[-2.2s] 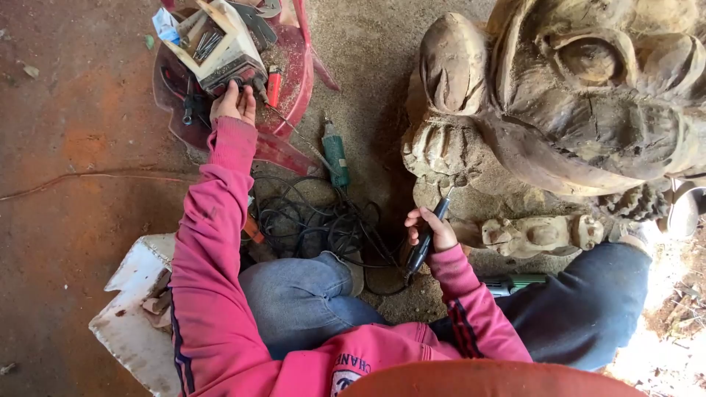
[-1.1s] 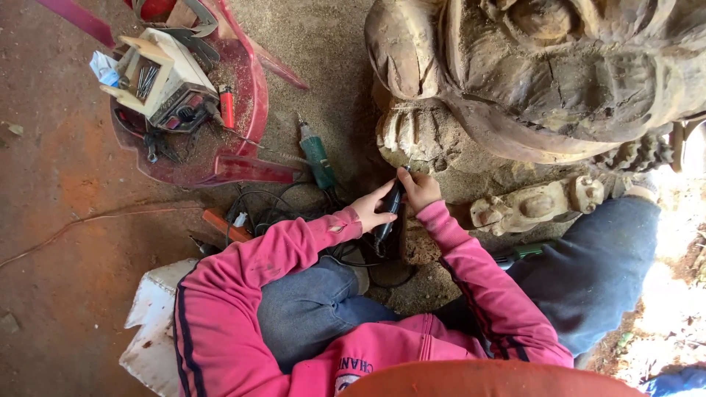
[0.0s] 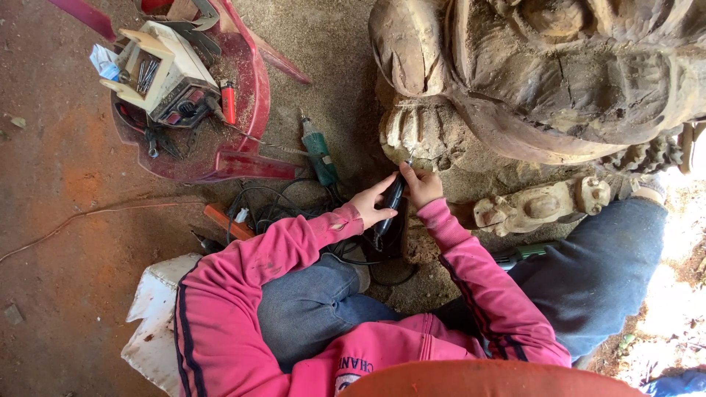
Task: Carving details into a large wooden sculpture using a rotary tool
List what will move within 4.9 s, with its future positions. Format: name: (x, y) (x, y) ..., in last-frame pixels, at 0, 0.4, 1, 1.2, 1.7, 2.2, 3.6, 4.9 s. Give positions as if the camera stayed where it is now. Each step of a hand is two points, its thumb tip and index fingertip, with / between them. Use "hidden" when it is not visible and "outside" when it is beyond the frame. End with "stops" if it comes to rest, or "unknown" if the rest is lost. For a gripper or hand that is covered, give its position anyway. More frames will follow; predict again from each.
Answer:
black handheld rotary tool: (390, 206) (388, 208) (423, 205) (425, 208) (420, 205) (422, 205) (421, 203) (404, 194)
left hand: (399, 213)/(399, 175) (398, 214)/(395, 176) (439, 220)/(428, 194) (444, 217)/(429, 188) (437, 222)/(419, 189) (439, 218)/(424, 193) (439, 220)/(425, 196) (408, 199)/(401, 177)
right hand: (402, 164)/(403, 177) (395, 171)/(401, 186) (410, 172)/(429, 182) (412, 169)/(428, 183) (410, 170)/(430, 182) (411, 167)/(431, 180) (411, 167)/(432, 179) (405, 163)/(422, 175)

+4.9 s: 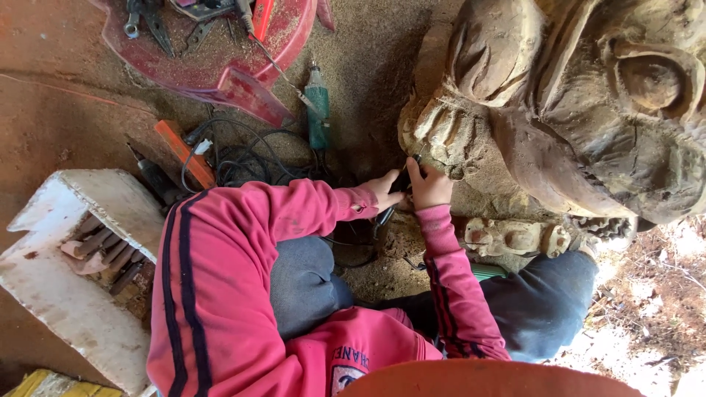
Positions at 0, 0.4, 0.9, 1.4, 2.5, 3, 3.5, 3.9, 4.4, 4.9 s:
black handheld rotary tool: (396, 190) (394, 183) (391, 182) (390, 191) (384, 190) stops
left hand: (405, 197)/(400, 172) (401, 190)/(399, 168) (400, 189)/(395, 165) (406, 197)/(395, 173) (393, 190)/(383, 168) (388, 190)/(380, 169) (389, 189)/(382, 166) (384, 190)/(378, 167) (398, 191)/(386, 167) (396, 190)/(386, 166)
right hand: (407, 160)/(415, 176) (409, 156)/(413, 168) (408, 153)/(410, 166) (405, 158)/(407, 168) (405, 155)/(399, 168) (405, 157)/(399, 168) (405, 155)/(398, 167) (404, 155)/(397, 165) (402, 154)/(393, 164) (400, 152)/(391, 166)

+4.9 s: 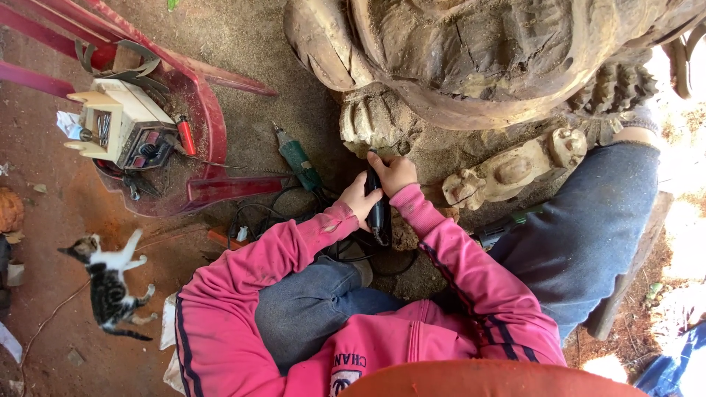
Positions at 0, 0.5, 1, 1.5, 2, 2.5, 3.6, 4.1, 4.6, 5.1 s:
black handheld rotary tool: (375, 198) (374, 199) (374, 199) (373, 199) (374, 198) (374, 199) (377, 187) (371, 183) (370, 186) (394, 201)
left hand: (381, 190)/(369, 172) (380, 190)/(368, 172) (381, 190)/(368, 173) (381, 193)/(367, 175) (378, 192)/(367, 173) (379, 194)/(368, 175) (379, 194)/(372, 174) (375, 191)/(369, 170) (376, 195)/(369, 172) (405, 201)/(394, 183)
right hand: (368, 156)/(376, 169) (368, 156)/(374, 170) (367, 157)/(373, 171) (365, 158)/(372, 170) (365, 158)/(371, 169) (366, 159)/(373, 172) (372, 159)/(388, 169) (370, 157)/(381, 167) (367, 162)/(381, 170) (383, 162)/(401, 174)

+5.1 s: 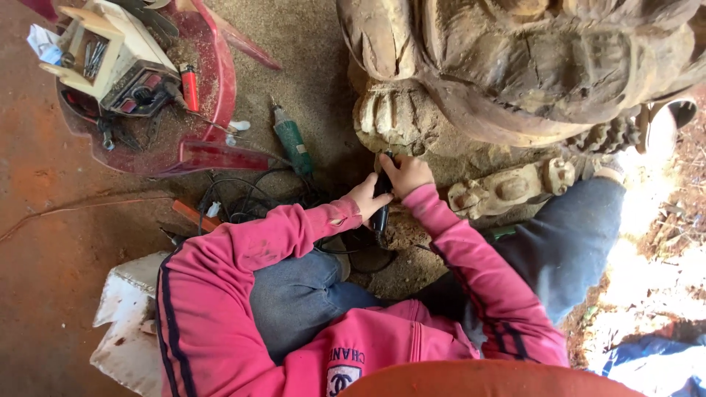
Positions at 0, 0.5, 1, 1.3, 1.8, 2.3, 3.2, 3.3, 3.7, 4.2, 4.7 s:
black handheld rotary tool: (382, 196) (380, 195) (422, 201) (425, 198) (425, 199) (430, 197) (426, 199) (425, 200) (423, 200) (423, 199) (397, 204)
left hand: (395, 198)/(384, 179) (392, 197)/(382, 175) (437, 203)/(435, 179) (435, 197)/(432, 172) (437, 194)/(433, 170) (446, 196)/(441, 178) (433, 201)/(429, 180) (430, 199)/(426, 179) (425, 195)/(423, 174) (424, 199)/(425, 176) (413, 205)/(403, 195)
right hand: (379, 156)/(391, 171) (384, 156)/(396, 170) (408, 164)/(422, 167) (418, 160)/(431, 163) (418, 160)/(431, 164) (418, 158)/(430, 161) (419, 160)/(430, 162) (417, 164)/(430, 165) (413, 162)/(428, 163) (411, 159)/(426, 161) (400, 173)/(411, 184)

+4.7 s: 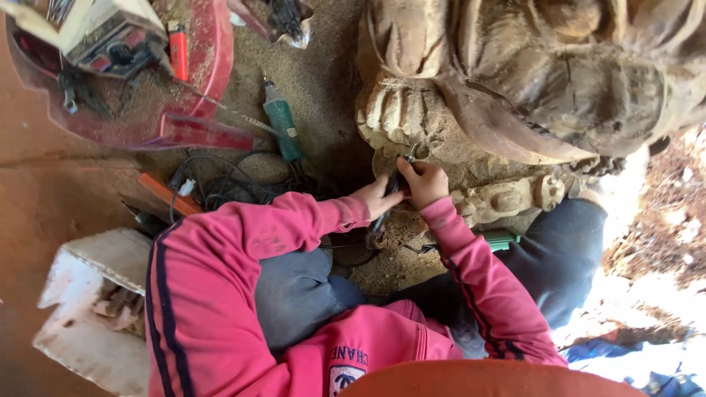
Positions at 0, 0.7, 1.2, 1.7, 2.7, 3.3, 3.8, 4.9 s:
black handheld rotary tool: (388, 195) (379, 183) (377, 183) (379, 182) (379, 183) (372, 181) stops
left hand: (408, 198)/(396, 186) (390, 183)/(380, 181) (388, 185)/(377, 179) (389, 185)/(378, 180) (392, 185)/(380, 181) (382, 187)/(369, 178) stops
right hand: (395, 164)/(403, 175) (386, 156)/(391, 169) (388, 155)/(393, 165) (385, 155)/(389, 169) (386, 154)/(390, 168) (380, 156)/(383, 174) stops

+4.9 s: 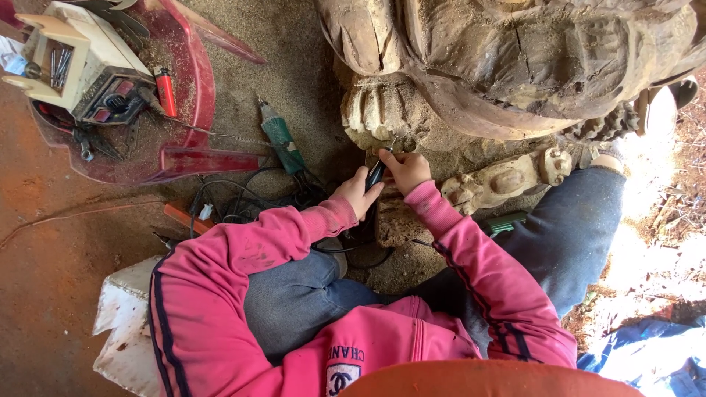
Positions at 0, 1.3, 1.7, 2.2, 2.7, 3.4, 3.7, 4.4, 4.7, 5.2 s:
black handheld rotary tool: (372, 181) (400, 187) (400, 188) (401, 187) (401, 187) (403, 185) (403, 186) (399, 183) (401, 184) (402, 190)
left hand: (379, 187)/(371, 180) (411, 180)/(403, 179) (410, 183)/(402, 180) (408, 181)/(400, 180) (410, 182)/(401, 181) (412, 178)/(403, 176) (412, 182)/(404, 180) (412, 178)/(403, 176) (412, 178)/(402, 175) (418, 186)/(405, 183)
right hand: (379, 154)/(384, 169) (396, 144)/(401, 153) (396, 147)/(402, 157) (396, 144)/(401, 157) (395, 145)/(401, 157) (395, 145)/(407, 161) (393, 146)/(407, 161) (395, 142)/(404, 156) (395, 143)/(405, 158) (393, 150)/(404, 162)

